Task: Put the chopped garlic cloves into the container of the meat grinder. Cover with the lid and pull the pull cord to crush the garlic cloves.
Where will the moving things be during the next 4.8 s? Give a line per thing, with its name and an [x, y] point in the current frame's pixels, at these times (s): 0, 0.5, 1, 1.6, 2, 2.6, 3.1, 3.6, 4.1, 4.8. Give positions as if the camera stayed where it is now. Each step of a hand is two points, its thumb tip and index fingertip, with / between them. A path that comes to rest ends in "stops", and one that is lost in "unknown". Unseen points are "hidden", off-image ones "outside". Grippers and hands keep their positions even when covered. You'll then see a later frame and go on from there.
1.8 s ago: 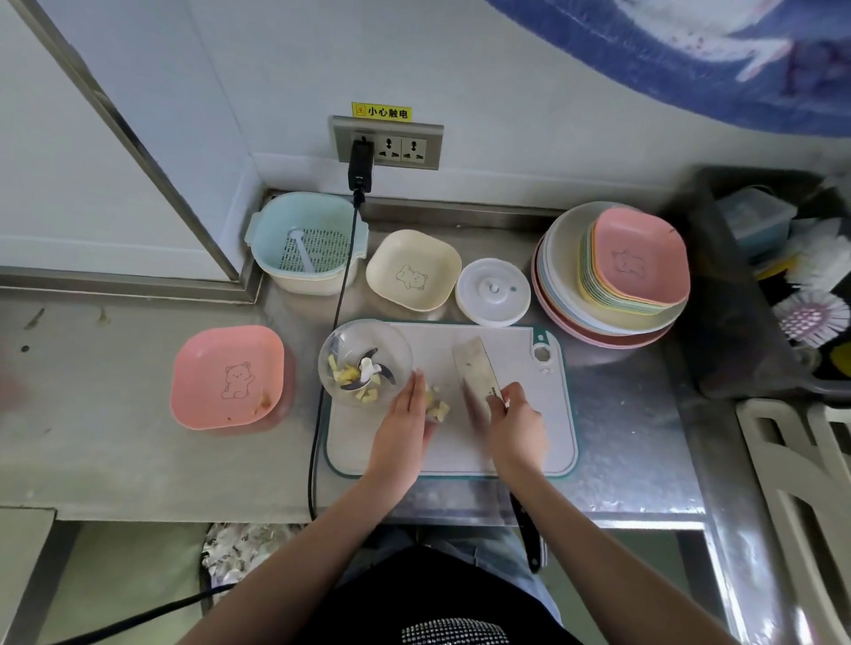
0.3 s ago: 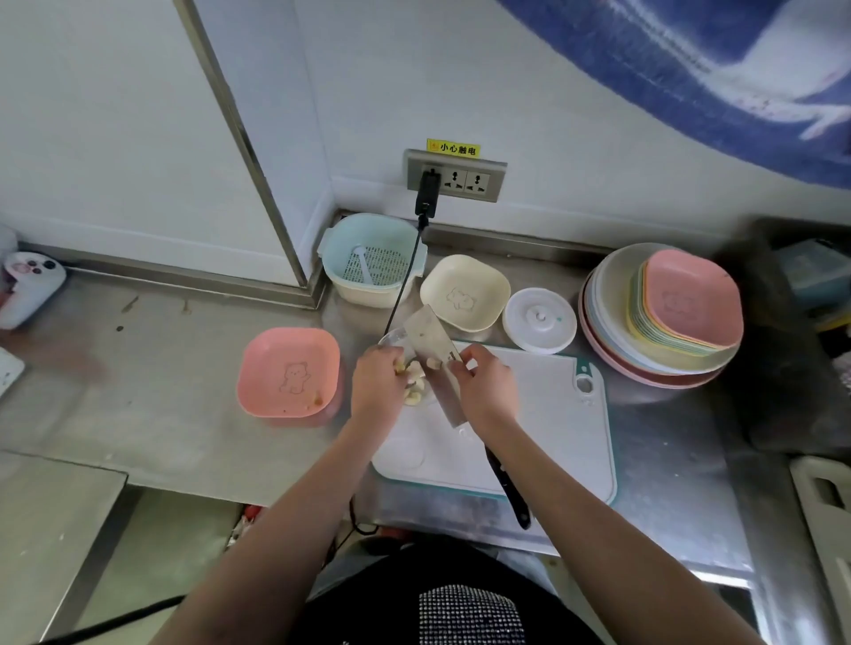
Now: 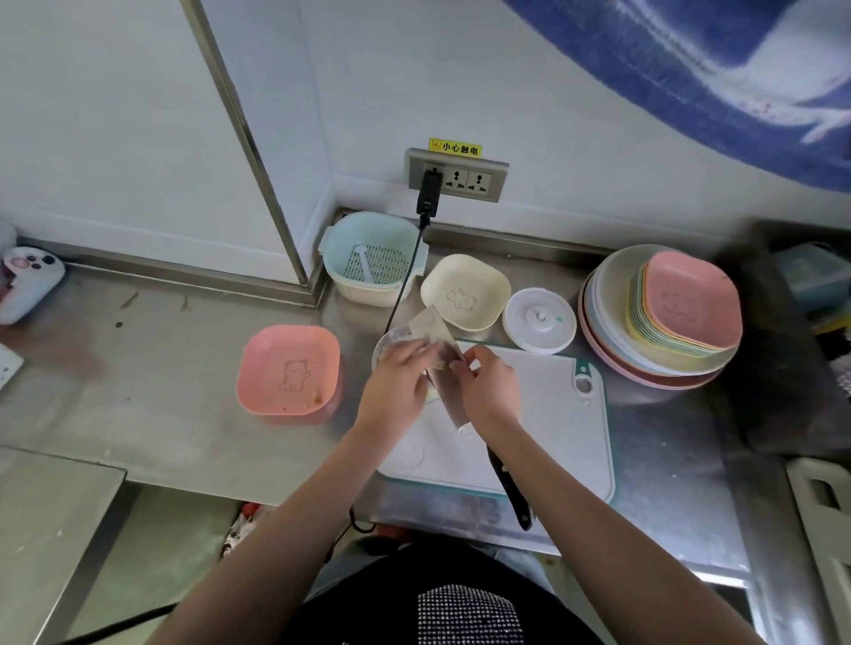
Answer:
cleaver with black handle: [453, 392] [504, 394] [559, 429] [584, 424] [595, 419] stops
clear chopper bowl with blades: [402, 366] [413, 368] [453, 393] [480, 404] [478, 392] [460, 409] [460, 409] [460, 409] [460, 409] [444, 412]
white chopper lid with pull cord: [540, 321] [540, 321] [540, 321] [540, 321] [540, 321] [534, 315] [539, 297] [479, 374] [454, 388] [456, 400]
chopped garlic pieces: [415, 378] [413, 387] [448, 404] [473, 415] [465, 397] [454, 416] [454, 416] [454, 416] hidden hidden
left hand: [411, 377]/[434, 344] [387, 390]/[380, 359] [427, 376]/[427, 363] [454, 388]/[456, 373] [447, 369]/[447, 354] [435, 372]/[444, 345] [416, 356]/[421, 348] [459, 334]/[455, 356] [450, 359]/[435, 357] [429, 371]/[444, 377]
right hand: [457, 356]/[462, 365] [514, 360]/[514, 369] [569, 405]/[564, 410] [589, 413]/[586, 406] [535, 352]/[551, 322] [510, 343]/[534, 288] [527, 310]/[537, 287] [514, 348]/[502, 339] [445, 425]/[473, 342] [439, 448]/[442, 360]

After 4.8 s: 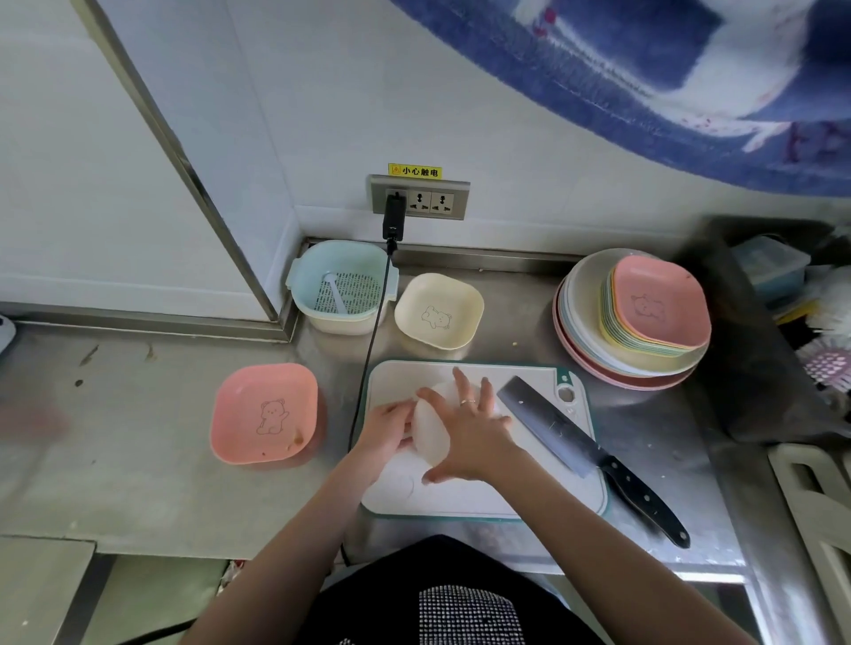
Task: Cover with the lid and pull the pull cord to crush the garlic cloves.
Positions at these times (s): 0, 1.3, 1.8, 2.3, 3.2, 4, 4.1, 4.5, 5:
clear chopper bowl with blades: [431, 438] [414, 377] [439, 373] [450, 384] [444, 417] [447, 409] stops
white chopper lid with pull cord: [440, 426] [433, 367] [459, 353] [463, 363] [451, 396] [457, 391] stops
left hand: [411, 399]/[426, 404] [424, 321]/[459, 341] [420, 314]/[438, 324] [451, 342]/[445, 341] [438, 417]/[426, 350] [452, 437]/[494, 376] [452, 437]/[492, 376] [466, 439]/[492, 376] [474, 441]/[491, 375]
right hand: [427, 478]/[422, 387] [414, 419]/[406, 329] [426, 343]/[443, 302] [462, 338]/[495, 318] [470, 399]/[481, 383] [591, 502]/[594, 495] [607, 510]/[610, 501] [497, 443]/[520, 452] [506, 427]/[520, 440]

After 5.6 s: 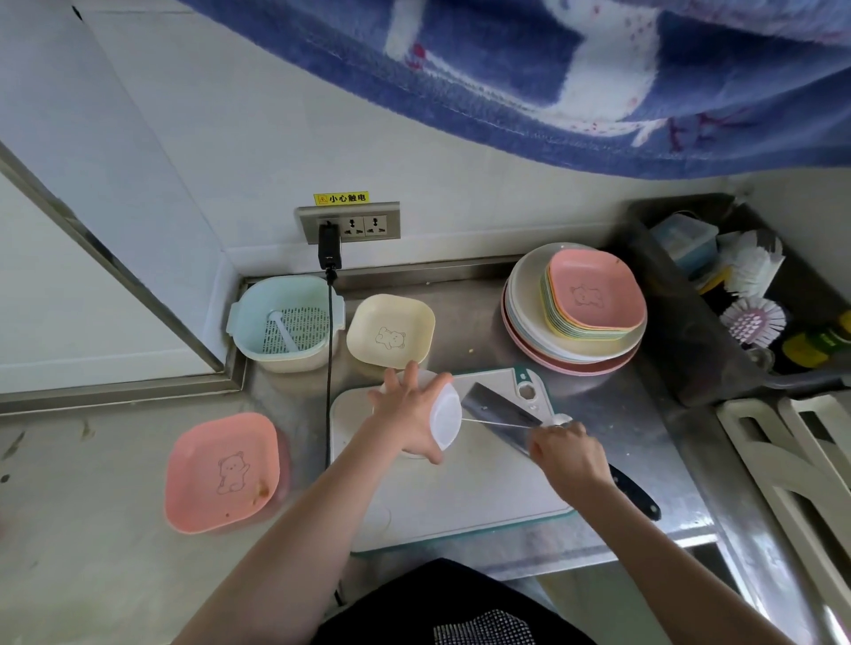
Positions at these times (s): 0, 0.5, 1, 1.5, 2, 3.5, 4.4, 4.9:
left hand: [436, 460]/[447, 377] [439, 458]/[446, 377] [439, 457]/[445, 377] [441, 457]/[447, 377] [440, 458]/[446, 376] [455, 453]/[453, 373] [444, 450]/[449, 374] [444, 450]/[448, 373]
right hand: [544, 435]/[541, 442] [513, 430]/[509, 435] [469, 429]/[473, 432] [445, 427]/[454, 426] [511, 420]/[506, 421] [462, 432]/[474, 435] [458, 426]/[476, 440] [471, 424]/[487, 441]

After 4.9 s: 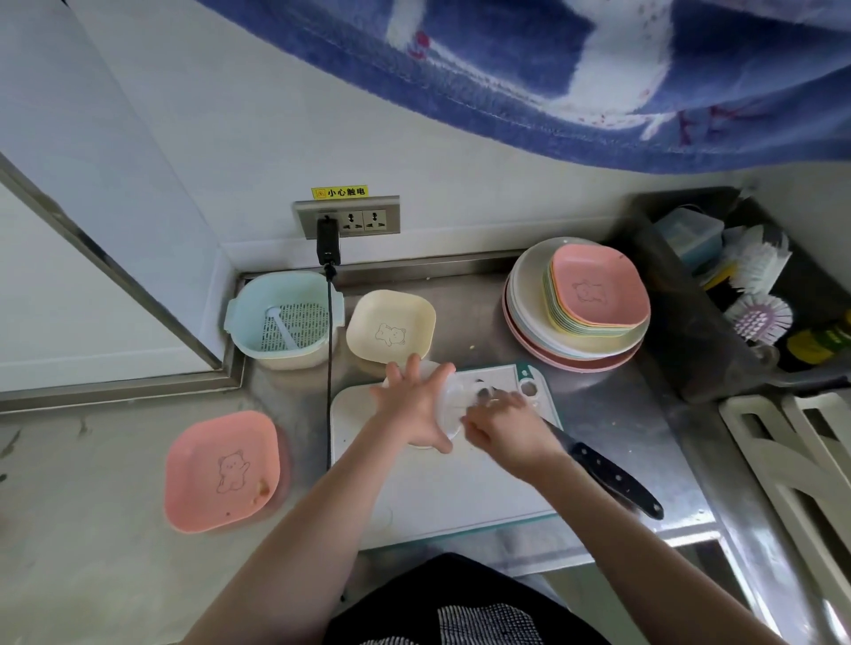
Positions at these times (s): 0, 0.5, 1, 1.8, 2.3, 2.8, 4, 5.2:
right hand: [474, 423]/[489, 440] [520, 427]/[525, 441] [566, 422]/[572, 444] [517, 429]/[520, 433] [556, 429]/[557, 448] [560, 428]/[562, 447] [467, 427]/[482, 435] [491, 415]/[502, 417]

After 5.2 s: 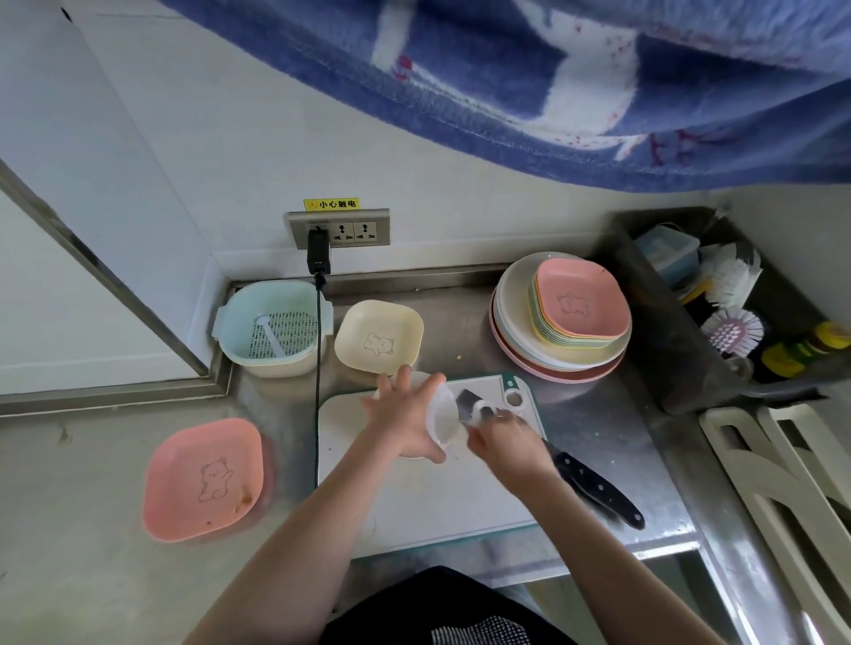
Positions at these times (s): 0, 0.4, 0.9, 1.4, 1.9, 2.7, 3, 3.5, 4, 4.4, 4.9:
right hand: [475, 424]/[486, 426] [472, 428]/[482, 431] [524, 434]/[526, 453] [558, 439]/[556, 456] [557, 446]/[558, 469] [542, 426]/[545, 442] [504, 421]/[510, 433] [475, 414]/[483, 415] [466, 414]/[475, 415] [447, 413]/[452, 419] [440, 407]/[446, 417]

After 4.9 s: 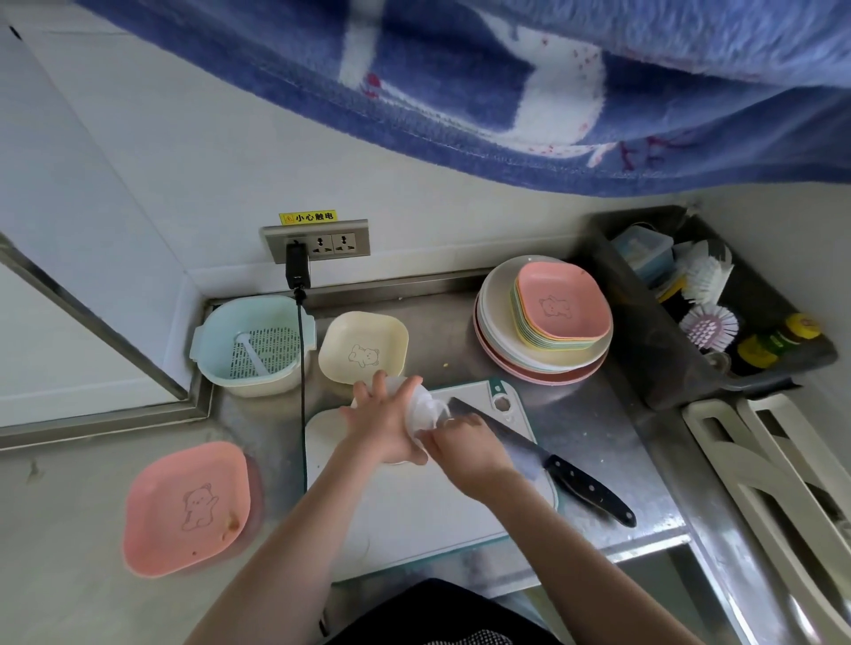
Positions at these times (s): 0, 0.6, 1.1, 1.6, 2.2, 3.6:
right hand: [428, 418]/[435, 427] [441, 422]/[440, 420] [445, 429]/[441, 423] [438, 424]/[435, 423] [491, 432]/[485, 425] [509, 434]/[497, 440]

